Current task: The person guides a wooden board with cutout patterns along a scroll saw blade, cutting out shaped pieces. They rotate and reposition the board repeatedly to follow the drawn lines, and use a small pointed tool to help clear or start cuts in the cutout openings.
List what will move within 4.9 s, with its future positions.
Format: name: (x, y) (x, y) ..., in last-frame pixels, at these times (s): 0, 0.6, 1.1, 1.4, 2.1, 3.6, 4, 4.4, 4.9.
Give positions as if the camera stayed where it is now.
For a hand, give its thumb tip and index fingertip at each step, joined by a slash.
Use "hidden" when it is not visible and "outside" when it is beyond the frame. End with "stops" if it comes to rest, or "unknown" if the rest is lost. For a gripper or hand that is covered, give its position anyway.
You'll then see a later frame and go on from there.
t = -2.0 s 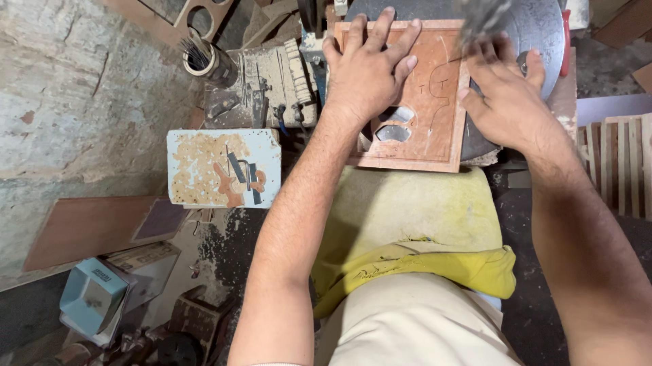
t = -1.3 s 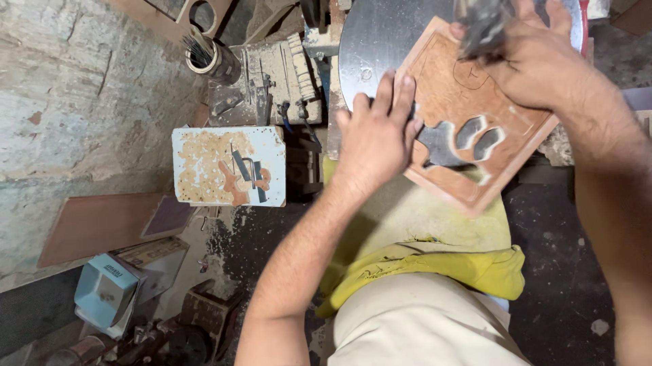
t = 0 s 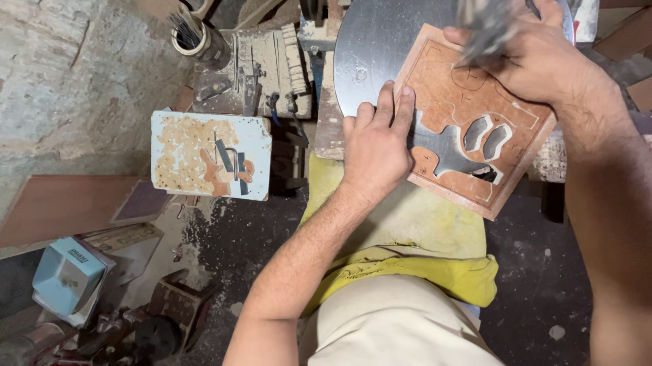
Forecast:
wooden board with cutouts: (469, 122) (465, 115) (458, 109) (449, 105) (435, 100) (416, 84) (417, 78) (417, 70) (418, 65)
left hand: (398, 146)/(406, 89) (393, 136)/(406, 78) (383, 113)/(406, 62) (377, 101)/(410, 52) (379, 76)/(415, 38) (431, 169)/(425, 119) (430, 163)/(426, 110) (422, 161)/(424, 105) (418, 153)/(423, 99)
right hand: (474, 60)/(451, 35) (482, 56)/(458, 32) (484, 57)/(457, 35) (491, 63)/(464, 37) (482, 59)/(460, 33) (487, 70)/(478, 48) (492, 67)/(485, 45) (486, 64)/(487, 63) (495, 70)/(497, 59)

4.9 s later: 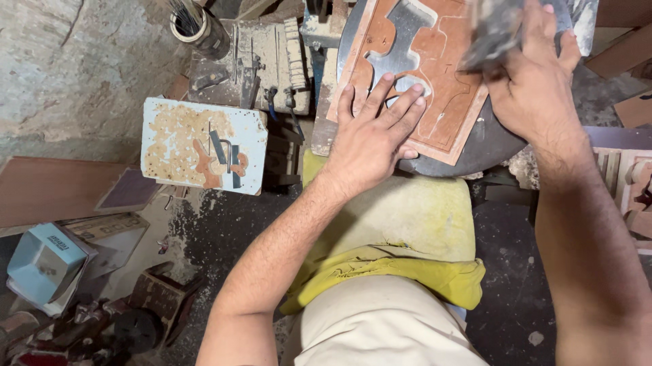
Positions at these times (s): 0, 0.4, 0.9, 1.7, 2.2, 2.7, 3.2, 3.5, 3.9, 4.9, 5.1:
wooden board with cutouts: (419, 67) (420, 62) (423, 51) (437, 31) (447, 29) (457, 32) (463, 30) (466, 31) (464, 32) (431, 34) (417, 41)
left hand: (414, 155)/(422, 101) (406, 148)/(420, 95) (389, 122)/(417, 79) (430, 129)/(412, 71) (419, 121)/(417, 59) (407, 112)/(421, 47) (404, 103)/(426, 42) (403, 100)/(429, 39) (406, 101)/(427, 40) (418, 127)/(405, 64) (413, 148)/(401, 77)
right hand: (494, 77)/(496, 67) (489, 73)/(489, 52) (485, 100)/(505, 61) (470, 103)/(511, 55) (461, 106)/(516, 65) (456, 112)/(513, 79) (449, 115)/(509, 91) (452, 117)/(508, 94) (451, 112)/(512, 86) (466, 92)/(492, 49) (466, 86)/(478, 65)

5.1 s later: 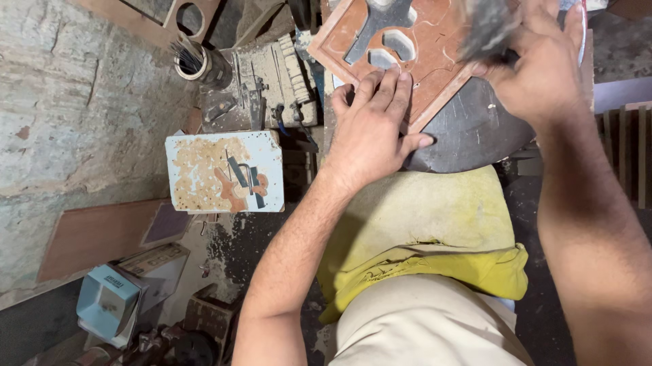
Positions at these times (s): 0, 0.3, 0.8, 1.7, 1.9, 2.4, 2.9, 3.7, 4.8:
wooden board with cutouts: (413, 35) (402, 45) (400, 58) (400, 57) (400, 56) (400, 75) (430, 113) (438, 114) (418, 93)
left hand: (427, 143)/(402, 73) (423, 143)/(408, 82) (439, 141)/(412, 92) (433, 130)/(409, 88) (354, 64)/(335, 44) (353, 116)/(337, 118) (428, 175)/(436, 179) (438, 177)/(448, 190) (402, 153)/(401, 166)
right hand: (473, 69)/(482, 45) (478, 63)/(484, 42) (480, 54)/(482, 29) (476, 56)/(472, 15) (472, 47)/(467, 10) (471, 45)/(477, 35) (456, 43)/(480, 36) (453, 38)/(467, 3) (468, 38)/(470, 7)

